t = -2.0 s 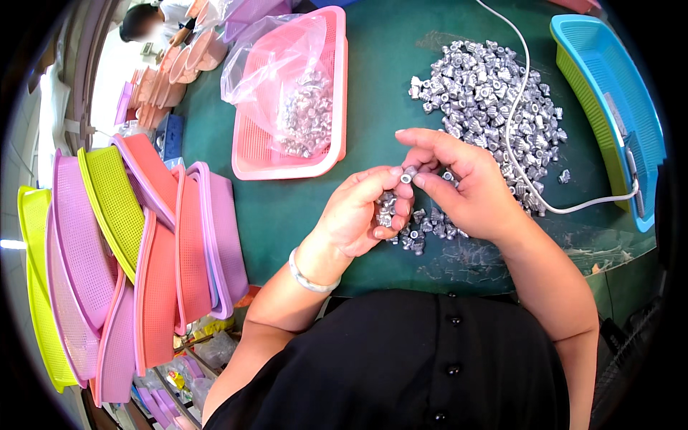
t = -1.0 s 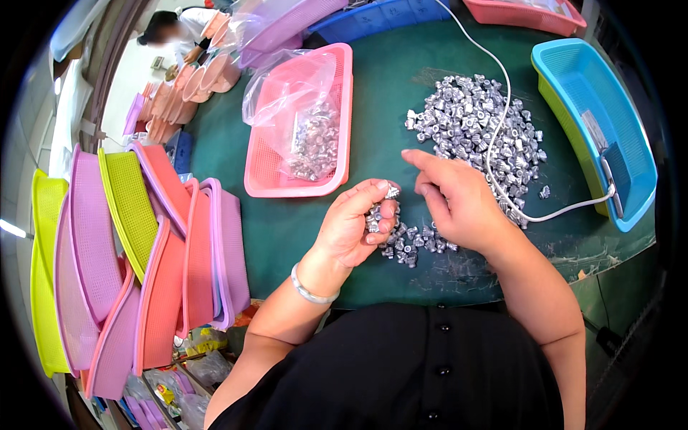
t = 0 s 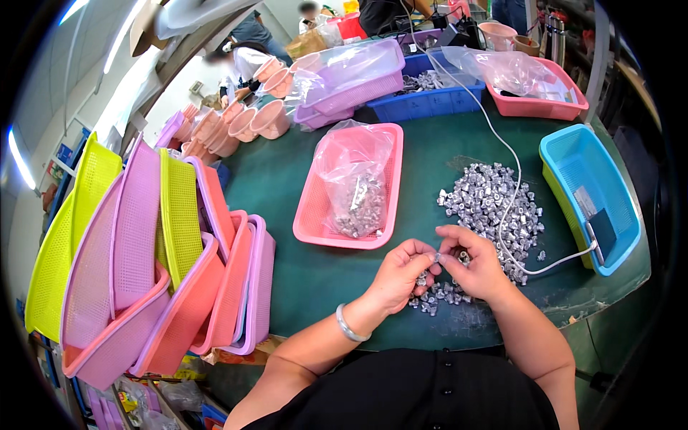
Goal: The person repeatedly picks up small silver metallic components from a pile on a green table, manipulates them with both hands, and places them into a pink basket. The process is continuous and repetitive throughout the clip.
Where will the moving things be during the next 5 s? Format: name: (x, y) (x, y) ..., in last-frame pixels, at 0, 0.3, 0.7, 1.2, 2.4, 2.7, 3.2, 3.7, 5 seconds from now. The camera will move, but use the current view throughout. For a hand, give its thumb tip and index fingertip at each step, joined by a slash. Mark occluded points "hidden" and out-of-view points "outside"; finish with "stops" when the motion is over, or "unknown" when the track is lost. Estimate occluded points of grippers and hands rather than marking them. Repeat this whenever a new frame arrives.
right hand: (444, 259)/(439, 233) (447, 247)/(444, 218) (447, 246)/(444, 214) (446, 244)/(443, 214) (438, 251)/(435, 222) (444, 249)/(441, 223) (444, 251)/(441, 225) (443, 252)/(440, 225) (442, 250)/(442, 218)

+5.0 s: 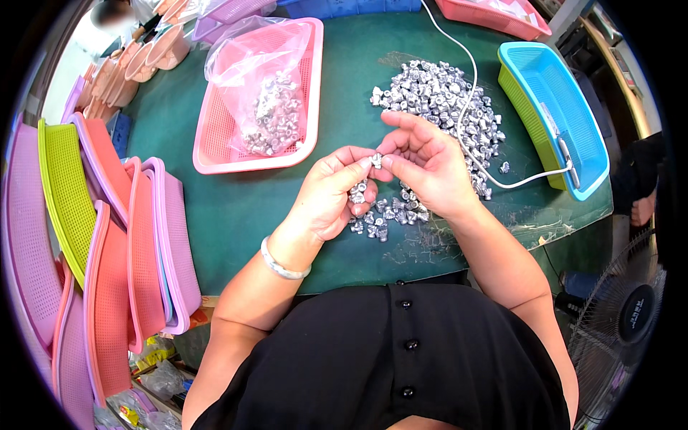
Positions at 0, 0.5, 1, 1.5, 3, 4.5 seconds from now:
left hand: (368, 157)/(375, 159) (367, 157)/(378, 161) (365, 156)/(376, 161) (373, 159)/(383, 155) (372, 161)/(387, 168) (369, 169)/(383, 177)
right hand: (388, 159)/(383, 119) (386, 158)/(383, 120) (386, 162)/(383, 120) (388, 166)/(382, 120) (388, 163)/(383, 123) (390, 170)/(381, 134)

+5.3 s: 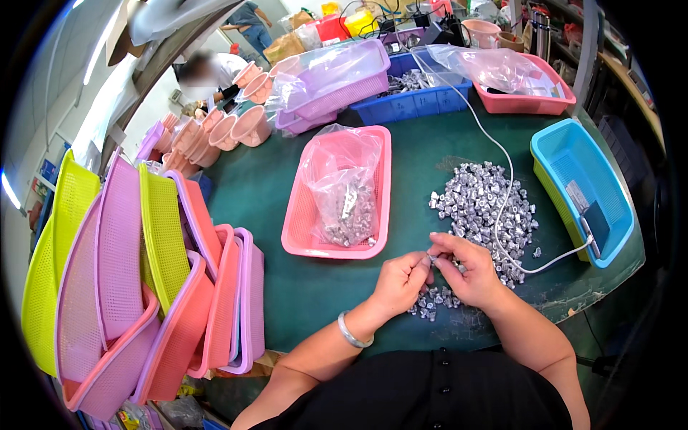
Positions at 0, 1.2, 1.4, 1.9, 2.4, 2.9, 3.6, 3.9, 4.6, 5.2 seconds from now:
small silver metal component: (431, 258) (429, 257) (430, 257) (429, 255) (415, 84) hidden hidden hidden hidden hidden
handful of silver metal components: hidden hidden hidden (414, 284) (406, 101) (396, 80) (394, 211) hidden hidden hidden
left hand: (426, 260)/(434, 267) (424, 259)/(436, 258) (426, 257)/(437, 259) (423, 251)/(431, 257) (412, 89)/(417, 96) (399, 70)/(401, 74) (413, 184)/(425, 173) (399, 281)/(404, 279) (411, 265)/(406, 264) (430, 232)/(431, 249)
right hand: (442, 261)/(435, 236) (440, 259)/(435, 232) (440, 257)/(436, 231) (443, 257)/(442, 228) (431, 271)/(424, 256) (422, 286)/(413, 268) (420, 302)/(405, 291) (433, 273)/(422, 263) (425, 271)/(408, 252) (442, 250)/(436, 221)

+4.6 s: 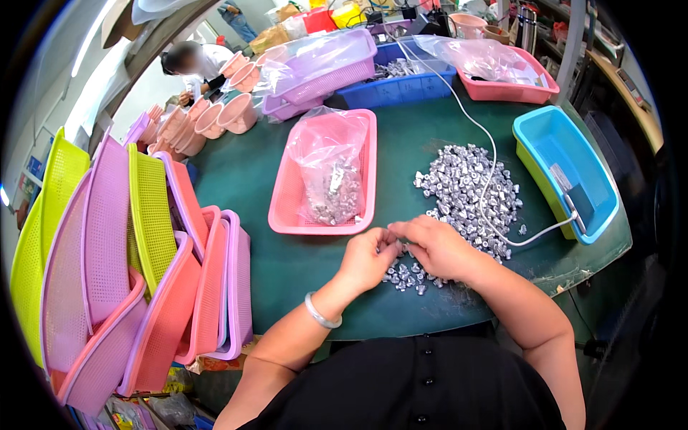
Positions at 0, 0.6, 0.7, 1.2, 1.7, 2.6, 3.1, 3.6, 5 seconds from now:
left hand: (399, 242)/(394, 241) (417, 208)/(419, 225) (418, 207)/(419, 224) (416, 215)/(417, 224) (413, 216)/(416, 225) (418, 221)/(418, 229) (418, 222)/(419, 230) (417, 221)/(421, 231) (430, 191)/(426, 184)
right hand: (413, 247)/(396, 227) (430, 226)/(423, 196) (430, 225)/(424, 195) (430, 227)/(425, 196) (429, 229)/(424, 197) (431, 221)/(426, 207) (429, 225)/(421, 213) (430, 224)/(423, 212) (432, 232)/(431, 230)

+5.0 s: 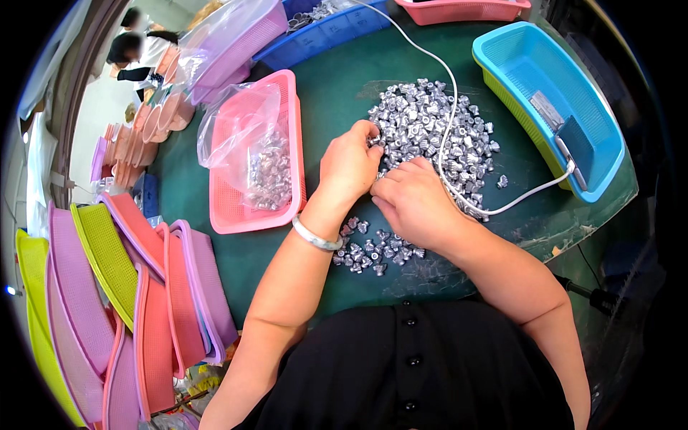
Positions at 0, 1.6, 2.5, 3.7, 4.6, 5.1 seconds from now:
handful of silver metal components: hidden (339, 203) hidden hidden (350, 216) (354, 216)
left hand: (377, 146)/(372, 138) (366, 191)/(363, 181) (353, 180)/(360, 187) (377, 191)/(373, 170) (351, 174)/(363, 185) (345, 172)/(378, 184)
right hand: (382, 200)/(381, 197) (377, 186)/(376, 133) (376, 190)/(371, 141) (398, 163)/(384, 133) (377, 192)/(366, 153) (381, 190)/(365, 157)

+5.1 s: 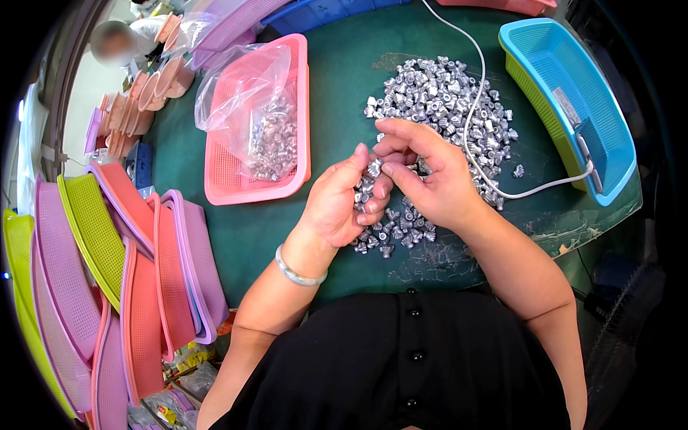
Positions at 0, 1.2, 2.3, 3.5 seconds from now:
handful of silver metal components: (364, 191) (370, 199) (357, 150) hidden
left hand: (358, 144)/(392, 160) (370, 156)/(386, 169) (351, 113)/(366, 131) (263, 89)/(267, 87)
right hand: (395, 166)/(383, 128) (392, 157)/(381, 130) (478, 257)/(472, 229) (586, 198)/(581, 191)

